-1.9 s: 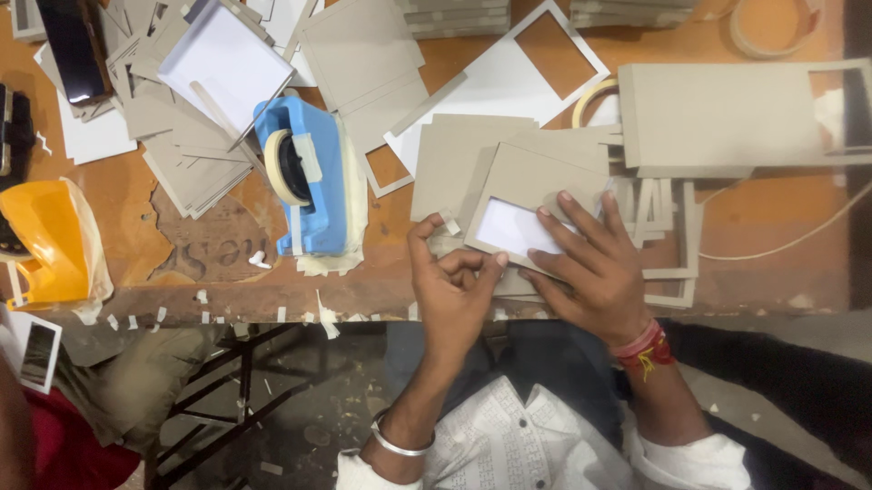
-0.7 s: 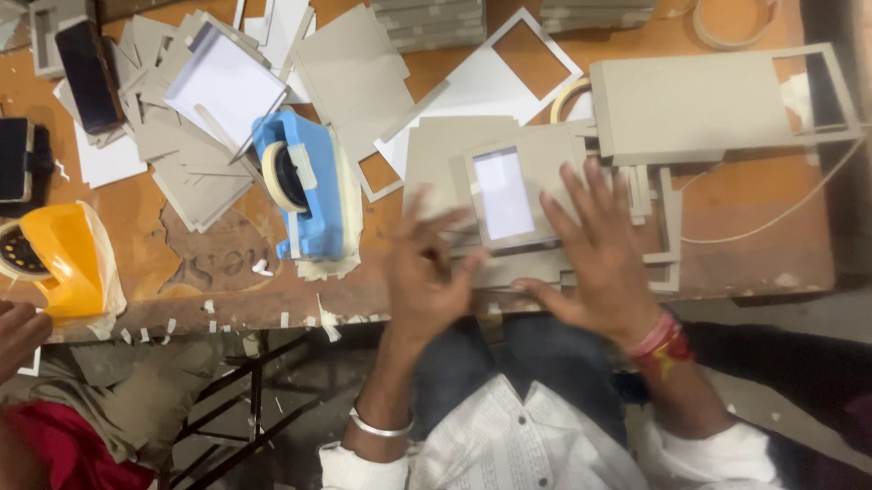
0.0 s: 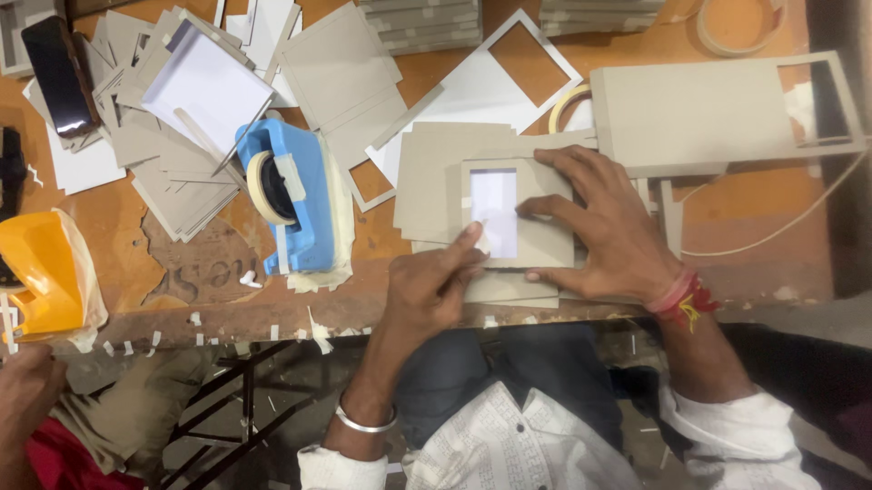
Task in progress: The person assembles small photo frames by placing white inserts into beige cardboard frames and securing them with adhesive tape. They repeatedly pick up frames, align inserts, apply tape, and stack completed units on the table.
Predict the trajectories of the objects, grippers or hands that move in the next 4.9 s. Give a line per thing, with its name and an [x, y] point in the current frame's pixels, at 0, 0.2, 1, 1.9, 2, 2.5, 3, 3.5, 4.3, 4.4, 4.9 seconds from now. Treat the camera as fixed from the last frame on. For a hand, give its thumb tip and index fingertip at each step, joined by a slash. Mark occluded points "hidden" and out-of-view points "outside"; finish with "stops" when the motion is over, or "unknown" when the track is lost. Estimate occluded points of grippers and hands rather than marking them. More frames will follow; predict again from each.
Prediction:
small beige cardboard frame with white insert: [518, 212] [513, 213] [511, 214] [510, 242] [512, 248] [504, 280] [511, 267] [510, 204] [510, 205] [514, 206] [499, 210]
short piece of masking tape: [482, 245] [488, 252] [475, 294] [518, 295] [522, 301] [531, 330] [524, 329] [470, 171] [495, 154] [501, 155] [487, 159]
left hand: [477, 265]/[476, 224] [461, 271]/[481, 233] [480, 290]/[478, 282] [509, 299]/[507, 299] [508, 309]/[507, 312] [522, 330]/[502, 308] [488, 322]/[480, 299] [449, 226]/[415, 193] [456, 253]/[459, 239] [457, 253]/[464, 241] [262, 284]/[251, 274]
right hand: [530, 273]/[526, 208] [533, 273]/[532, 219] [538, 277]/[528, 238] [548, 314]/[536, 263] [543, 320]/[536, 268] [551, 360]/[532, 306] [541, 351]/[541, 297] [505, 339]/[529, 304] [518, 261]/[501, 197] [518, 261]/[502, 202] [511, 263]/[520, 213]

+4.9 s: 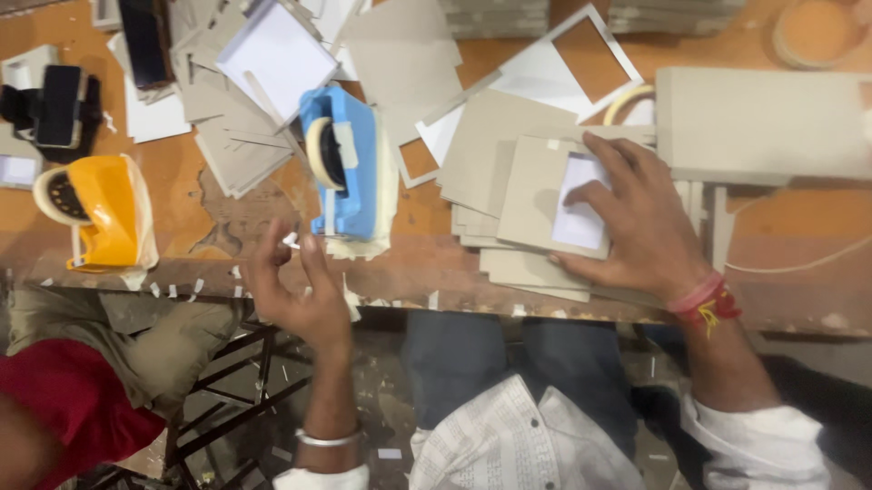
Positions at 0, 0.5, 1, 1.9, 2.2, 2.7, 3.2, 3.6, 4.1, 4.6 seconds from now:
small beige cardboard frame with white insert: [556, 197] [564, 197] [568, 194] [562, 198] [560, 198] [562, 208] [564, 212] [572, 248] [584, 235] [560, 214]
short piece of masking tape: [553, 144] [564, 144] [562, 142] [553, 147] [552, 146] [554, 157] [557, 161] [560, 190] [625, 185] [605, 227]
strip of masking tape: hidden hidden [282, 240] [502, 245] [483, 247] [456, 225] [489, 225] [430, 271] [471, 240] [486, 196]
left hand: [316, 239]/[307, 228] [325, 248]/[326, 254] [335, 244]/[296, 232] [520, 247]/[497, 221] [520, 244]/[481, 217] [516, 267]/[453, 224] [525, 259]/[483, 221] [523, 291]/[427, 256] [542, 282]/[465, 235] [532, 225]/[487, 173]
right hand: [559, 253]/[576, 204] [566, 255]/[589, 214] [569, 256]/[599, 222] [558, 263]/[597, 247] [559, 261]/[594, 245] [562, 265]/[585, 243] [569, 271]/[590, 243] [580, 320]/[593, 275] [557, 304]/[590, 281] [577, 307]/[606, 285]

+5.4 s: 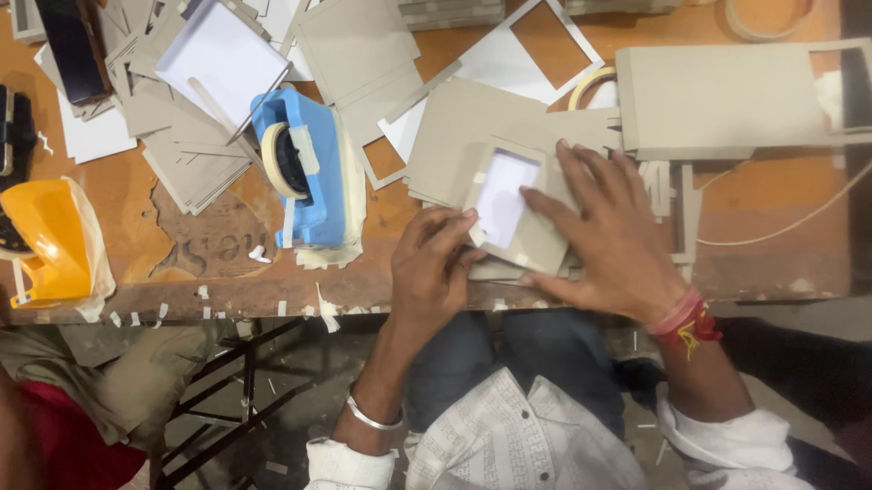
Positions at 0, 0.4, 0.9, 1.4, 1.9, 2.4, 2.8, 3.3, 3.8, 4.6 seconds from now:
small beige cardboard frame with white insert: [522, 206] [517, 202] [519, 202] [518, 205] [512, 200] [517, 203] [515, 204] [512, 235] [519, 264] [516, 207]
short piece of masking tape: [522, 259] [523, 255] [526, 254] [525, 255] [526, 252] [533, 253] [531, 255] [541, 289] [540, 324] [562, 232]
strip of masking tape: [477, 234] [464, 234] [465, 228] [467, 226] [474, 236] [439, 254] [481, 255] hidden hidden hidden
left hand: [473, 247]/[469, 214] [476, 246]/[460, 213] [475, 248]/[466, 206] [479, 251]/[470, 211] [468, 248]/[472, 219] [458, 256]/[450, 245] [480, 260]/[486, 276] [488, 287]/[477, 272] [460, 309]/[464, 295] [481, 255]/[458, 222]
right hand: [525, 280]/[528, 194] [535, 264]/[539, 204] [540, 263]/[544, 217] [540, 263]/[541, 222] [512, 260]/[523, 194] [512, 261]/[523, 223] [509, 263]/[523, 224] [511, 302]/[520, 260] [511, 331]/[522, 289] [558, 283]/[585, 247]

